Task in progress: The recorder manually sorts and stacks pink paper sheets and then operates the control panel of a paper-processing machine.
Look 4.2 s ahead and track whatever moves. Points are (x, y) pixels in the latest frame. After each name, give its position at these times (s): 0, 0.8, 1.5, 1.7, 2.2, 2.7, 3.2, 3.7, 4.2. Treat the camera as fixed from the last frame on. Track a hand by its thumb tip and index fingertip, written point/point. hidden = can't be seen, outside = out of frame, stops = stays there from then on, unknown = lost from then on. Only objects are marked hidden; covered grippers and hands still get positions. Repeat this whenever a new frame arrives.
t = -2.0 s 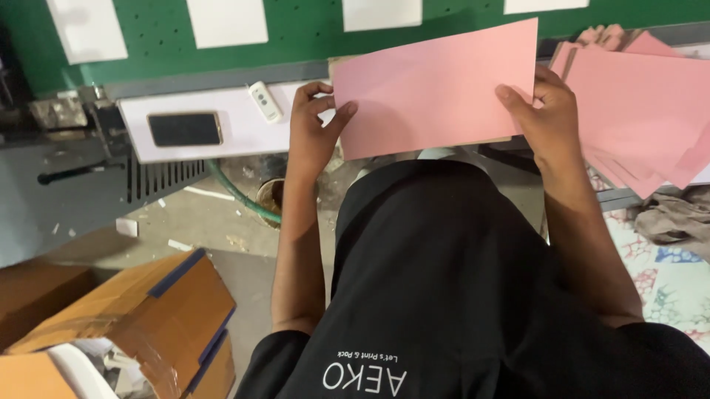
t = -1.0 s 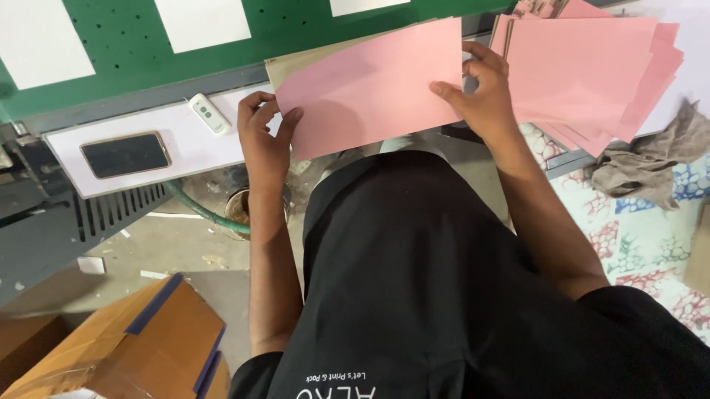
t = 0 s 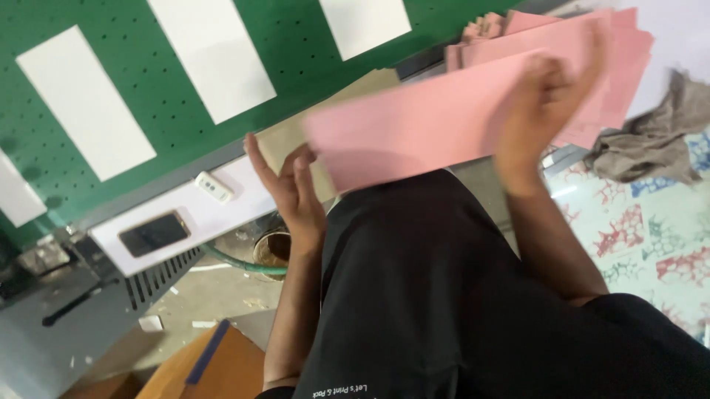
pink paper sheet: (427, 124) (444, 146) stops
pink paper sheet: (366, 22) outside (244, 101) (261, 156) (267, 186) (283, 173) (263, 187) (234, 204) (262, 194)
left hand: (299, 159)/(246, 139) (328, 138)/(306, 112) (274, 104)/(272, 102) (264, 167)/(258, 167) (267, 194)/(258, 194) (266, 195)/(255, 192) (291, 195)/(281, 152) (269, 182)/(201, 189) (268, 185)/(212, 184)
right hand: (517, 81)/(570, 51) (388, 59)/(397, 8) (437, 44)/(446, 34) (403, 88)/(407, 83) (383, 119)/(397, 110) (385, 123)/(401, 111) (337, 155)/(346, 112) (352, 137)/(398, 78) (381, 116)/(410, 72)

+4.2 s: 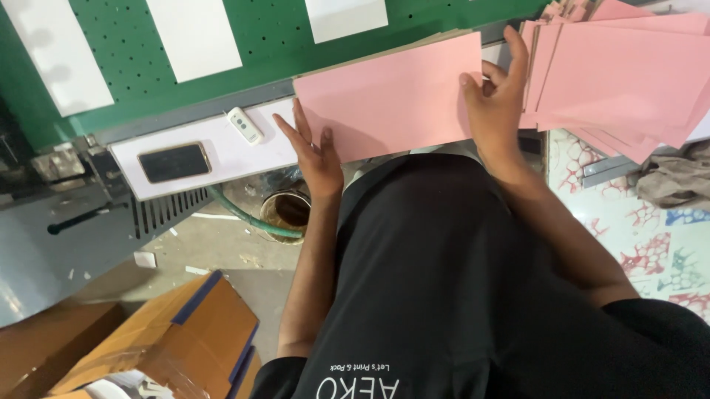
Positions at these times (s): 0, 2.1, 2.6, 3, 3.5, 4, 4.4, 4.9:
pink paper sheet: (388, 100) (561, 130) stops
pink paper sheet: (346, 18) hidden (488, 27) (405, 96) (404, 102) (398, 105) (397, 103) (405, 99)
left hand: (327, 129)/(274, 113) (343, 94)/(317, 73) (358, 57)/(351, 48) (328, 128)/(319, 128) (331, 136)/(321, 129) (328, 139)/(316, 130) (329, 138)/(320, 129) (382, 123)/(377, 84)

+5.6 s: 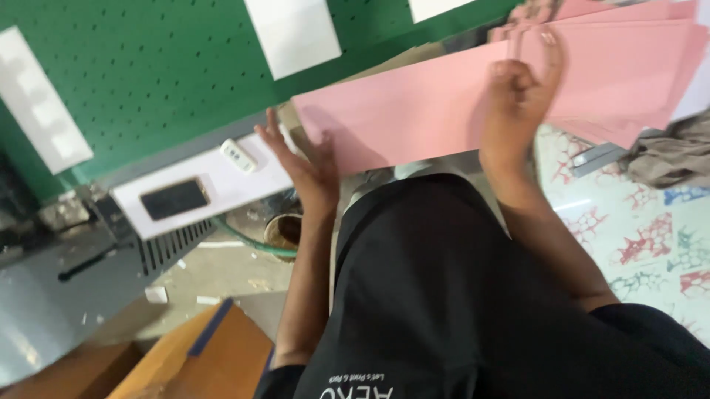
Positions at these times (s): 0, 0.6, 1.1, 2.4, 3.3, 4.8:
pink paper sheet: (405, 113) (526, 103) stops
pink paper sheet: (293, 33) (293, 33) outside (384, 30) (324, 127) (336, 113)
left hand: (331, 133)/(265, 122) (320, 131)/(292, 111) (310, 132)/(282, 114) (307, 94)/(308, 93) (282, 162)/(273, 155) (298, 136)/(243, 121)
right hand: (504, 69)/(551, 38) (467, 19)/outside (361, 22)/outside (492, 54)/(494, 39) (413, 123)/(426, 113) (381, 121)/(423, 49)

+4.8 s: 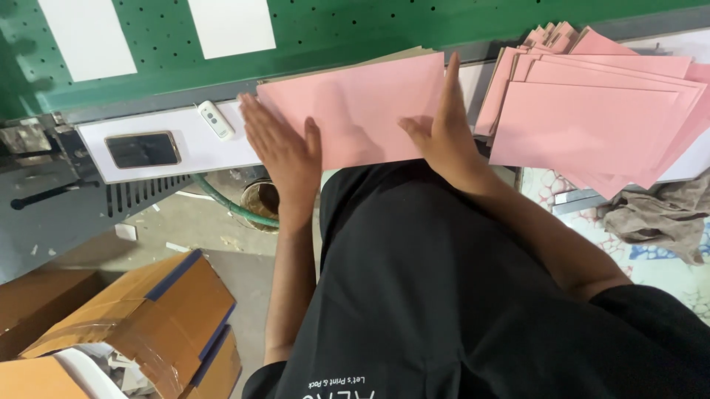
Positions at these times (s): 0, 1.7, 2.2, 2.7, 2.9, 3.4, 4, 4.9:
pink paper sheet: (355, 111) (593, 138) stops
pink paper sheet: (232, 27) (232, 27) outside (353, 26) (361, 97) (342, 141) (354, 129) (356, 126)
left hand: (311, 120)/(257, 96) (287, 142)/(263, 122) (264, 122)/(241, 105) (313, 69)/(318, 54) (299, 110)/(301, 108) (297, 141)/(288, 139) stops
right hand: (397, 121)/(455, 55) outside outside (528, 1)/(529, 17) (485, 76)/(489, 62) (430, 139)/(436, 129) (436, 132)/(459, 129) (365, 125)/(386, 69)

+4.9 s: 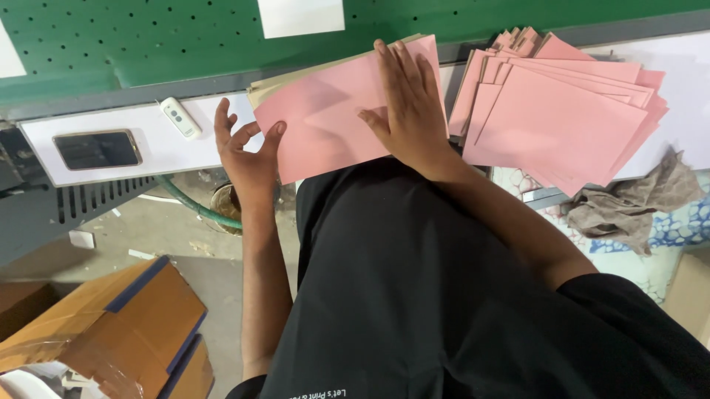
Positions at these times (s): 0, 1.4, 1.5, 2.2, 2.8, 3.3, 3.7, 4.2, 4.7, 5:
pink paper sheet: (349, 111) (364, 99) (381, 96) (450, 83) (541, 148) stops
pink paper sheet: (302, 17) (302, 17) (302, 17) (302, 17) (302, 17) (302, 17) outside (482, 20) (363, 91) (352, 107)
stack of tan cardboard sheets: (283, 84) (283, 84) (291, 92) (353, 147) (365, 100) (355, 104) (345, 100) (316, 170) stops
left hand: (284, 128)/(271, 128) (295, 134)/(219, 118) (292, 124)/(228, 105) (317, 107)/(288, 84) (304, 122)/(228, 103) (307, 125)/(237, 95) (305, 124)/(235, 92) (333, 27)/outside (281, 138)/(272, 141) (281, 153)/(270, 151)
right hand: (357, 112)/(381, 50) (438, 95)/(501, 34) (455, 82)/(526, 27) (570, 56)/(629, 26) (550, 33)/outside (480, 21)/outside outside (558, 20)/outside (426, 64)/(433, 49) (413, 82)/(423, 69)

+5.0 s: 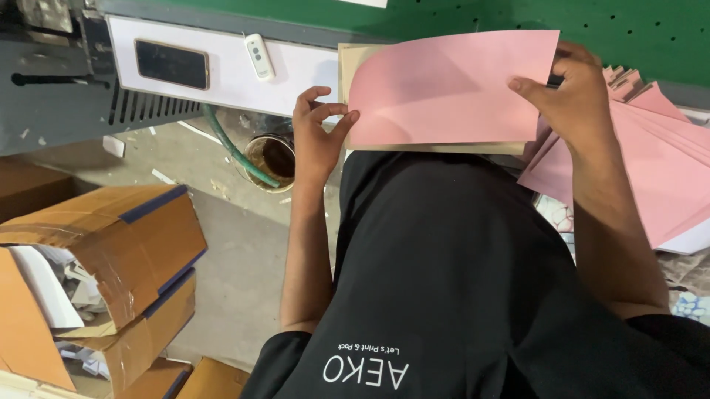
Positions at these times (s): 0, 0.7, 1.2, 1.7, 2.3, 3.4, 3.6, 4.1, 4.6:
pink paper sheet: (449, 91) (443, 95) (442, 89) (424, 106) (423, 114) (682, 176) (651, 182) stops
left hand: (357, 116)/(347, 111) (355, 115)/(346, 108) (354, 111)/(347, 102) (398, 112)/(403, 66) (393, 110)/(341, 66) (408, 102)/(389, 55) (408, 105)/(393, 58) (407, 107)/(393, 61) (406, 104)/(390, 64)
right hand: (511, 85)/(525, 75) (508, 93)/(524, 72) (505, 88)/(531, 57) (408, 104)/(431, 48) (485, 101)/(577, 44) (688, 189)/outside (665, 181)/outside (488, 16)/outside outside

